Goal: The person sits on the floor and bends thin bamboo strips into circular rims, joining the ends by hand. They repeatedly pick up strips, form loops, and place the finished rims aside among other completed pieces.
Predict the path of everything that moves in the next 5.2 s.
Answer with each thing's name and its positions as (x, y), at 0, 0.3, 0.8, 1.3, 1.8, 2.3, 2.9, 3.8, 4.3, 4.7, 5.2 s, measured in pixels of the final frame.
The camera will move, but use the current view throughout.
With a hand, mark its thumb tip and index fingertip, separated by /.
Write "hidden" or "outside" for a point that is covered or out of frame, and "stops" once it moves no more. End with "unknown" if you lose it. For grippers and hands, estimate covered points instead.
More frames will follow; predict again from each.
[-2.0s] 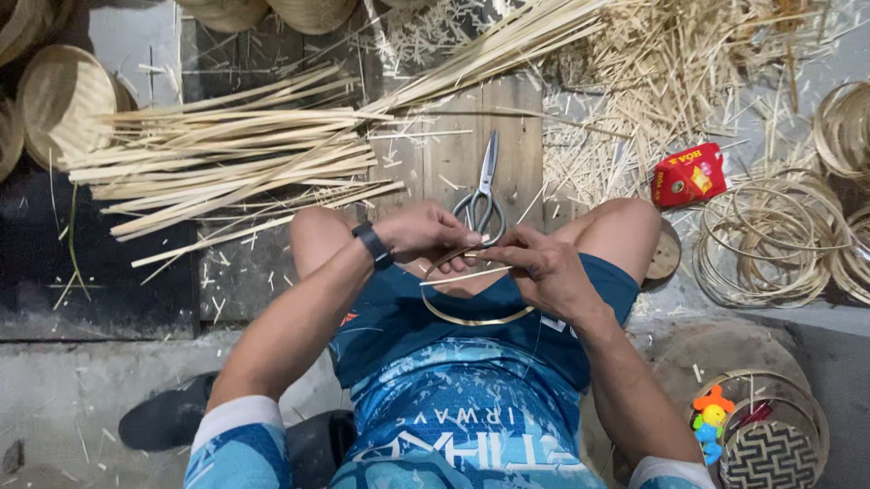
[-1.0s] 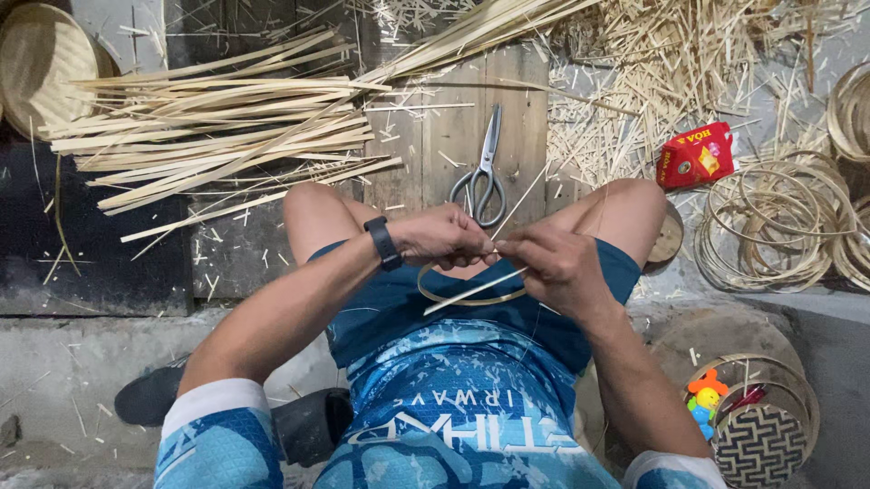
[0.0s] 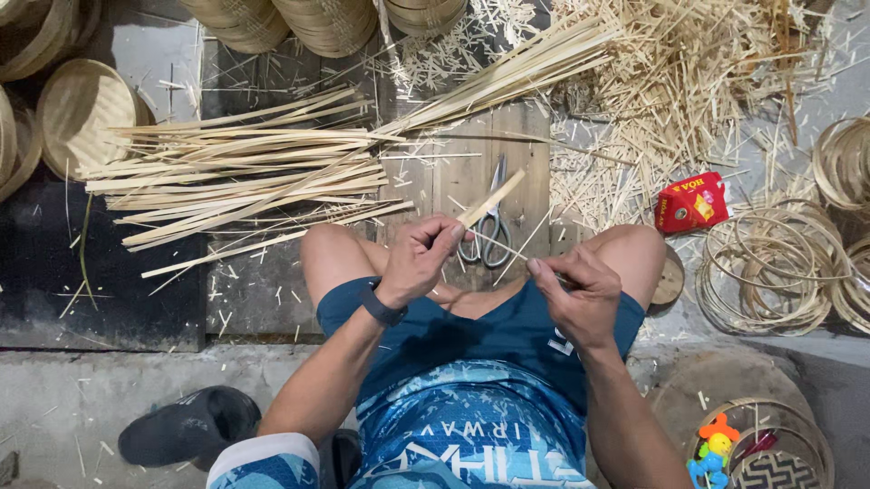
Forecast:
bamboo rim hoop: (483, 206) (522, 239) (469, 241) (543, 276) (447, 240) (447, 241) (558, 274) (548, 239) (499, 296) (404, 249) (435, 272)
thin bamboo binding strip: (500, 246) (485, 237) (479, 241) (494, 262) (443, 281) (475, 255) (513, 225) (473, 220) (465, 223) (458, 226) (520, 265)
left hand: (458, 228)/(469, 237) (485, 260)/(494, 271) (478, 247)/(478, 255) (500, 287)/(512, 295) (448, 232)/(453, 231) (457, 245)/(462, 239) (501, 293)/(508, 299) (490, 245)/(482, 227) (469, 243)/(472, 235) (447, 228)/(456, 223) (453, 231)/(456, 227)
right hand: (535, 264)/(540, 263) (484, 207)/(493, 221) (493, 234)/(491, 236) (469, 212)/(462, 225) (468, 278)/(462, 272) (464, 237)/(457, 230) (473, 237)/(475, 248) (490, 206)/(472, 205) (470, 213)/(479, 207) (470, 230)/(469, 222) (460, 242)/(450, 234)

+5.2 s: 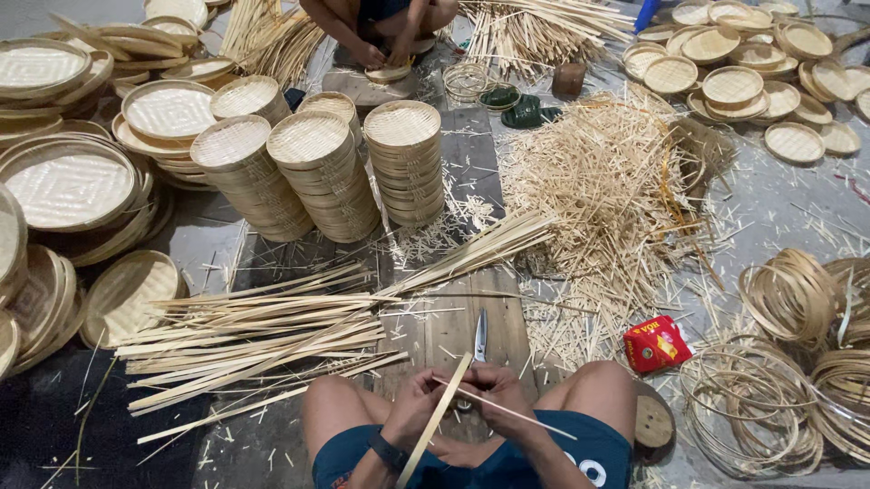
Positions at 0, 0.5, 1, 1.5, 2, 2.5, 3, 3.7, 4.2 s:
bamboo rim hoop: (435, 421) (410, 405) (398, 402) (428, 427) (449, 430) (491, 437) (501, 423) (499, 473) (495, 475)
thin bamboo binding strip: (510, 412) (476, 424) (459, 404) (434, 461) (456, 427) (473, 398) (472, 426) (452, 412) (442, 425)
left hand: (450, 384)/(453, 382) (454, 389)/(460, 387) (456, 389)/(464, 391) (452, 380)/(457, 390) (452, 386)/(452, 392) (469, 414)/(471, 404) (468, 413)/(470, 401) (449, 407)/(460, 406) (450, 366)/(455, 413)
right hand: (454, 386)/(447, 380) (464, 396)/(457, 386) (459, 411)/(456, 399) (459, 394)/(465, 382) (470, 395)/(457, 381) (481, 413)/(479, 425) (472, 450)/(491, 462) (467, 411)/(473, 396) (463, 413)/(468, 405)

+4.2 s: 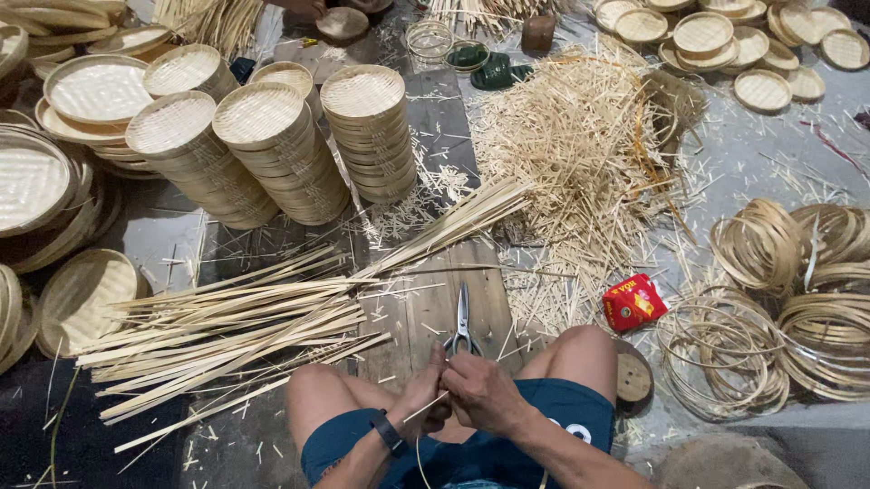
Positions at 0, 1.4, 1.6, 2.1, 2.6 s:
thin bamboo binding strip: (427, 405) (475, 362) (499, 396) (506, 385) hidden
long flat bamboo strip: hidden hidden hidden (270, 376) (479, 343)
left hand: (433, 344)/(440, 390) (355, 342)/(345, 322) (354, 344)/(349, 338) (370, 313)/(372, 306) (358, 378)/(360, 376)
right hand: (448, 392)/(452, 384) (471, 325)/(464, 329) (485, 364)/(479, 369) (482, 353)/(477, 343) (610, 314)/(606, 304)

